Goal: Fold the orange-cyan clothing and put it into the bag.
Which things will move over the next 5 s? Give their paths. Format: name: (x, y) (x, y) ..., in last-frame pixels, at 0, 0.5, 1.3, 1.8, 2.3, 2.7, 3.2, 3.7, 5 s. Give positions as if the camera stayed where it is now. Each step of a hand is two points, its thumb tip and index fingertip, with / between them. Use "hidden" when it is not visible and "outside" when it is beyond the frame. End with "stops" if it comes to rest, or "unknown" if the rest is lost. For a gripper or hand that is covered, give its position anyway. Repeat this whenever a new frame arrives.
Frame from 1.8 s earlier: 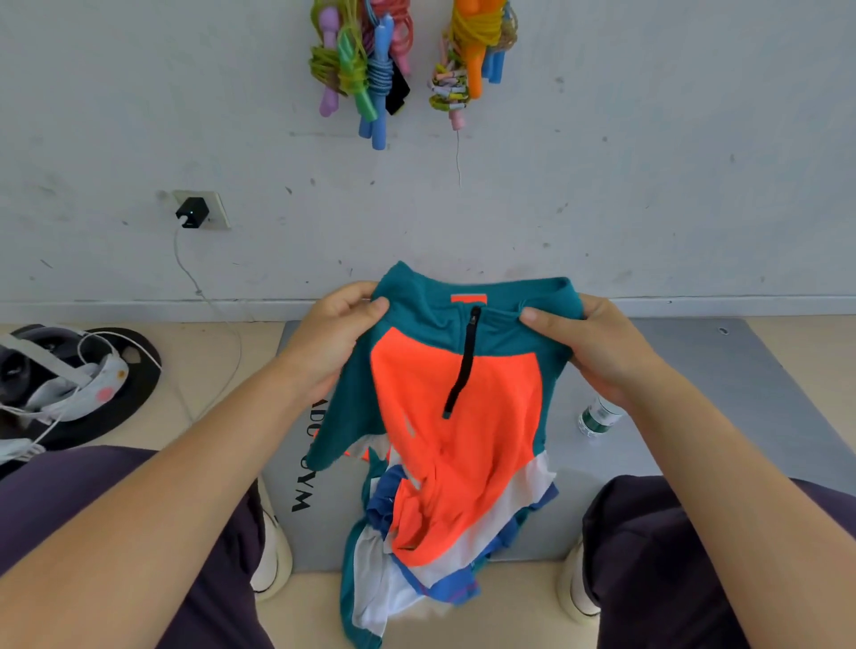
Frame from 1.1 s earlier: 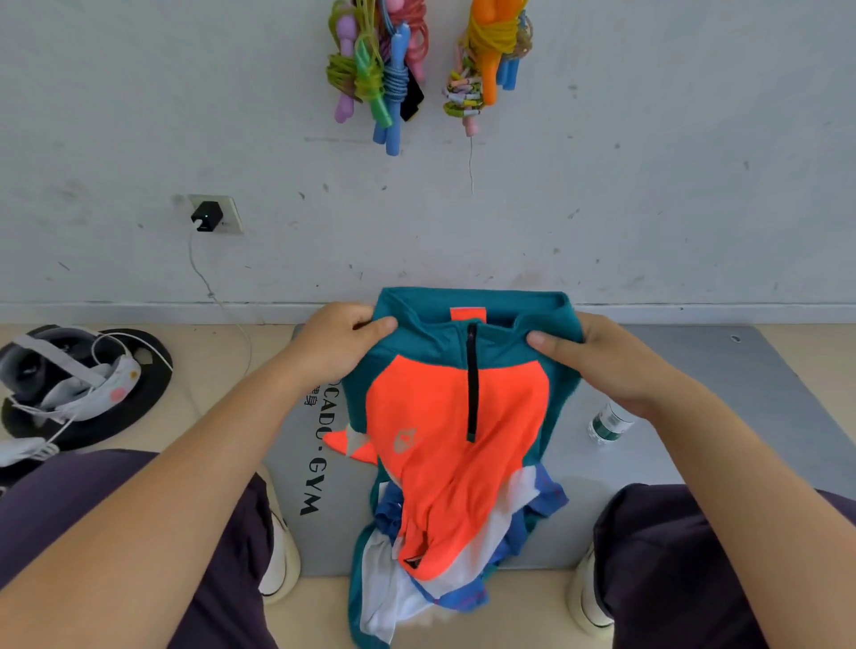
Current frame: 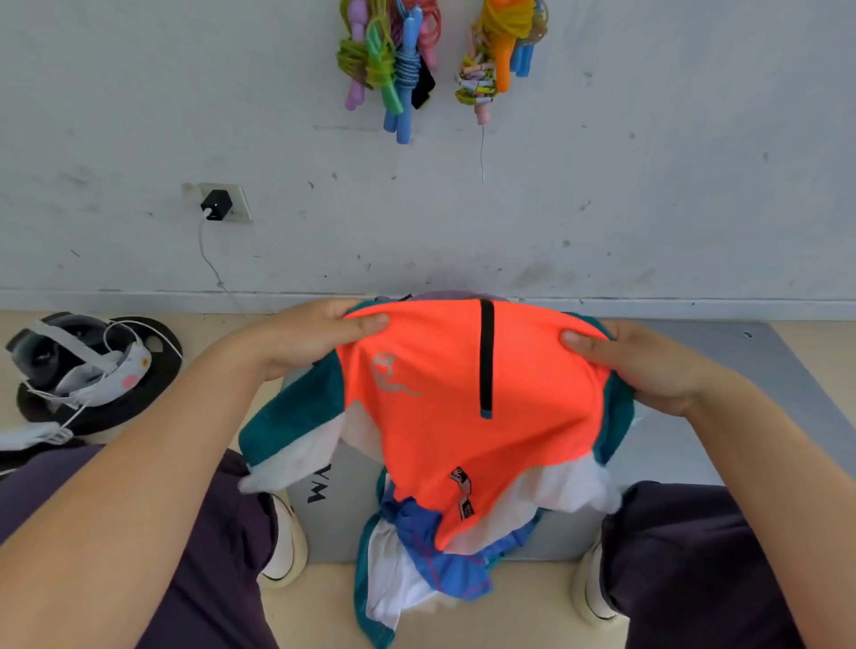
orange and teal zip shirt: (461, 408) (462, 399) (502, 425) (441, 559) (441, 549) (444, 536) (448, 534) (447, 537) (438, 550)
left hand: (392, 325)/(407, 329) (370, 265)/(361, 281) (386, 173)/(390, 146) (396, 463)/(392, 468) (392, 440)/(386, 448) (444, 460)/(438, 431) (467, 498)/(455, 463) (459, 486)/(452, 464) (355, 532)/(332, 530)
right hand: (562, 342)/(541, 352) (580, 299)/(569, 314) (656, 193)/(638, 179) (499, 469)/(514, 480) (493, 455)/(514, 462) (502, 454)/(508, 442) (568, 426)/(572, 418) (517, 450)/(542, 432) (508, 514)/(530, 517)

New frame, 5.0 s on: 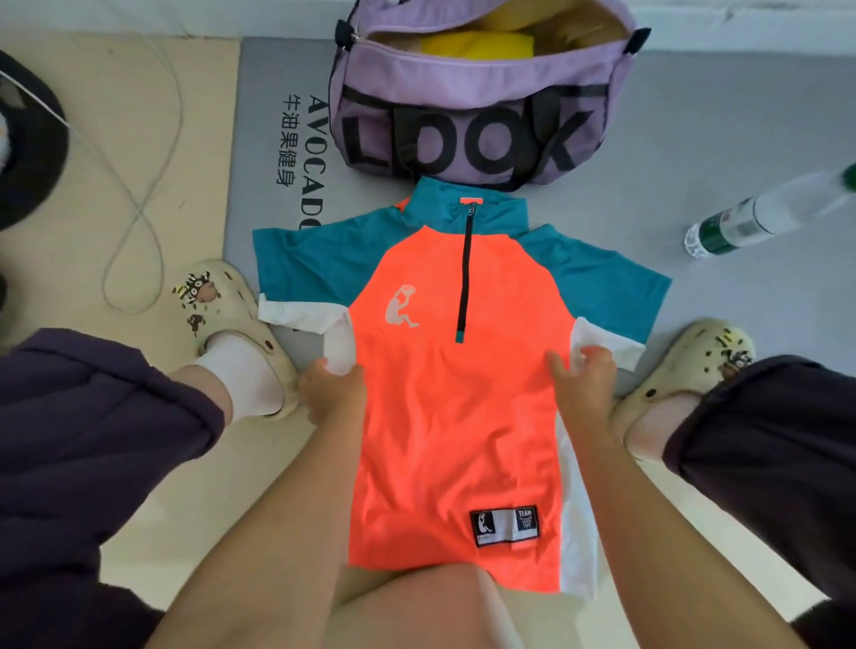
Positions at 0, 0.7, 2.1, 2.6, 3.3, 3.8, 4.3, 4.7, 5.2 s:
orange and teal zip shirt: (457, 388) (457, 389) (462, 355) (462, 369) (459, 367) (466, 319) (534, 105) (481, 326) (478, 315)
left hand: (356, 366)/(329, 361) (347, 342)/(349, 353) (339, 273)/(329, 278) (322, 277)/(321, 272) (404, 294)/(383, 287) (396, 216)/(328, 222) (369, 75)/(278, 110) (389, 371)/(358, 356) (361, 290)/(321, 279)
right hand: (549, 354)/(575, 355) (578, 357)/(573, 375) (587, 281)/(596, 286) (605, 288)/(608, 280) (528, 291)/(540, 286) (563, 234)/(627, 232) (739, 57)/(810, 114) (589, 364)/(595, 358) (603, 301)/(657, 299)

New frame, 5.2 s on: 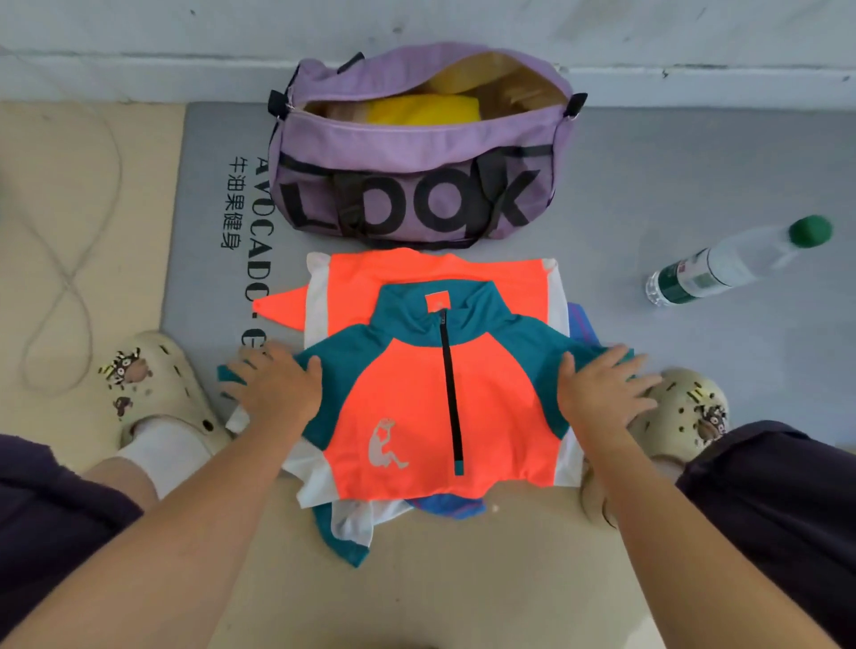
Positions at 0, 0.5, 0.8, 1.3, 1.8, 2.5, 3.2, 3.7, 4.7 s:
orange and teal zip shirt: (439, 381) (435, 382) (435, 385) (439, 381) (440, 374) (435, 361) (438, 366) (439, 369) (441, 361)
left hand: (310, 360)/(267, 349) (386, 276)/(376, 253) (375, 264)/(361, 261) (373, 317)/(351, 328) (369, 301)/(357, 313) (482, 407)/(473, 348) (410, 454)/(415, 477) (367, 456)/(369, 456) (256, 367)/(219, 333)
right hand: (569, 360)/(625, 356) (493, 276)/(504, 259) (505, 280)/(512, 278) (492, 307)/(514, 312) (511, 302)/(516, 306) (622, 309)/(630, 304) (576, 450)/(575, 468) (553, 463)/(551, 458) (394, 402)/(414, 360)

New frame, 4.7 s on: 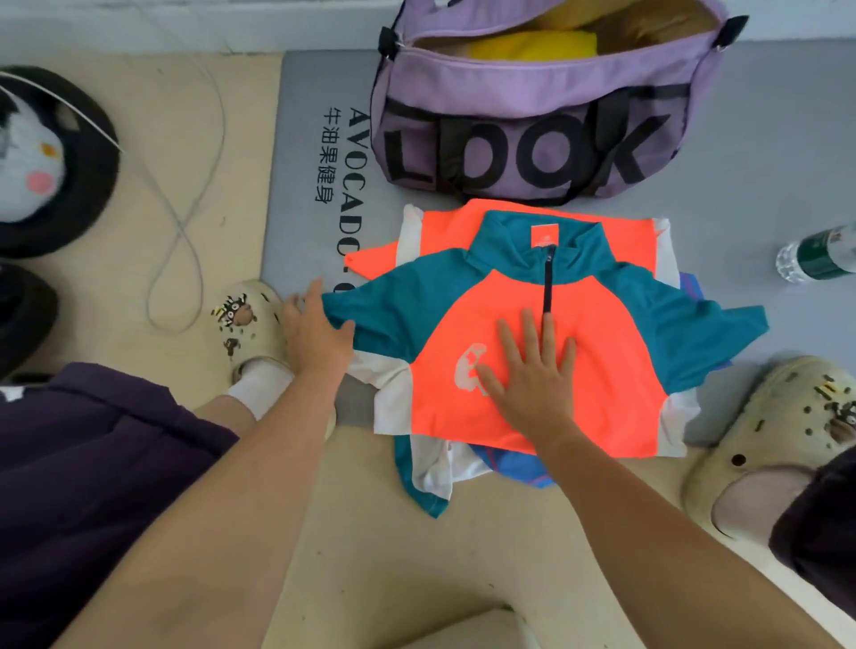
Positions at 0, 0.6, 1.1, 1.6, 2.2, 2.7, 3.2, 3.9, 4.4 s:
orange and teal zip shirt: (535, 328) (538, 330) (545, 333) (538, 332) (538, 333) (533, 332) (540, 333) (545, 332) (576, 341)
left hand: (350, 321)/(317, 286) (366, 287)/(357, 296) (447, 288)/(451, 293) (431, 323)/(420, 330) (561, 350)/(551, 316) (607, 370)/(593, 316) (614, 362)/(591, 316) (647, 348)/(620, 326) (736, 395)/(714, 369)
right hand: (483, 366)/(504, 325) (487, 366)/(512, 325) (482, 334)/(481, 337) (510, 356)/(524, 352) (650, 309)/(670, 302) (694, 331)/(721, 341) (748, 331)/(777, 346) (731, 349)/(736, 350) (716, 345)/(704, 366)

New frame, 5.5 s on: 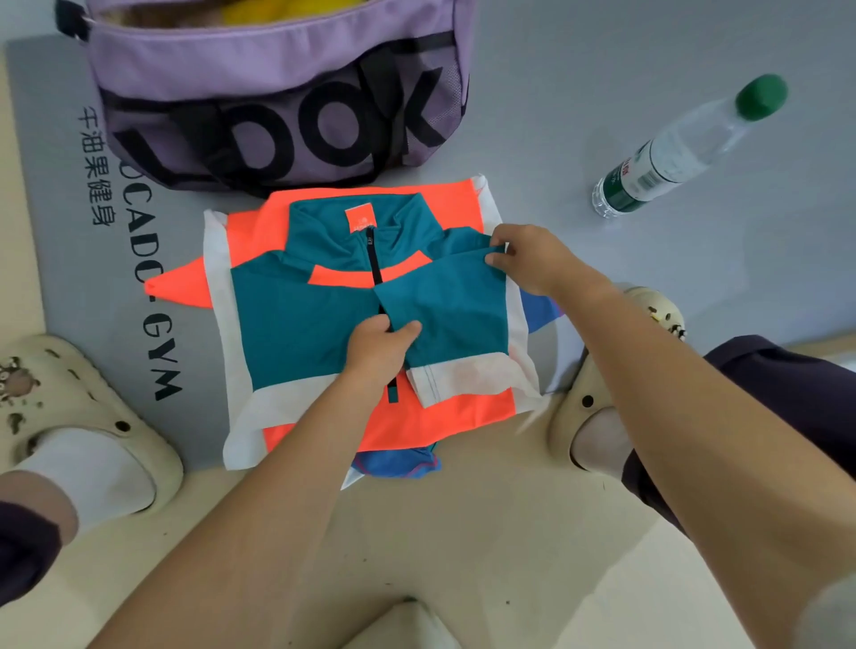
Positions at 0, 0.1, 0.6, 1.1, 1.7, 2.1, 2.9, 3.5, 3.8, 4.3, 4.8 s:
orange and teal zip shirt: (372, 318) (372, 319) (373, 322) (372, 322) (359, 324) (349, 317) (281, 343) (303, 331) (318, 346) (317, 344) (316, 337)
left hand: (415, 318)/(413, 327) (399, 315)/(397, 326) (419, 355)/(402, 310) (441, 386)/(428, 331) (474, 346)/(466, 353) (420, 330)/(415, 340) (251, 357)/(241, 367) (276, 381)/(261, 386) (264, 366)/(258, 377) (224, 283)/(223, 296) (261, 376)/(252, 399)
right hand: (490, 254)/(494, 255) (486, 247)/(492, 247) (504, 296)/(540, 284) (509, 383)/(523, 391) (484, 358)/(478, 370) (475, 249)/(482, 259) (233, 272)/(252, 269) (354, 317)/(381, 328) (372, 325)/(396, 323) (353, 263)/(378, 269) (362, 333)/(397, 323)

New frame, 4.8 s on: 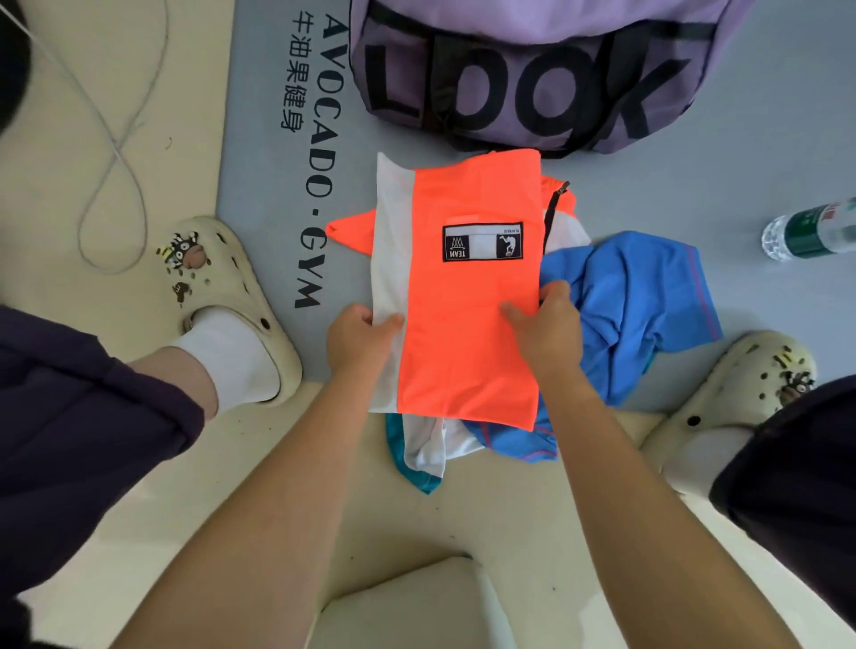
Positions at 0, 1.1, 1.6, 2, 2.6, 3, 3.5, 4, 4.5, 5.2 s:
left hand: (395, 313)/(380, 332) (415, 290)/(403, 297) (407, 275)/(406, 271) (404, 231)/(402, 228) (403, 249)/(392, 261) (408, 303)/(400, 320) (417, 312)/(415, 303) (407, 290)/(397, 274) (400, 291)/(410, 260) (385, 256)/(385, 254)
right hand: (505, 301)/(537, 301) (511, 288)/(530, 298) (524, 282)/(532, 299) (491, 220)/(523, 220) (535, 196)/(551, 202) (511, 302)/(535, 314) (510, 306)/(530, 322) (521, 294)/(528, 298) (522, 298)/(543, 272) (522, 262)/(522, 243)

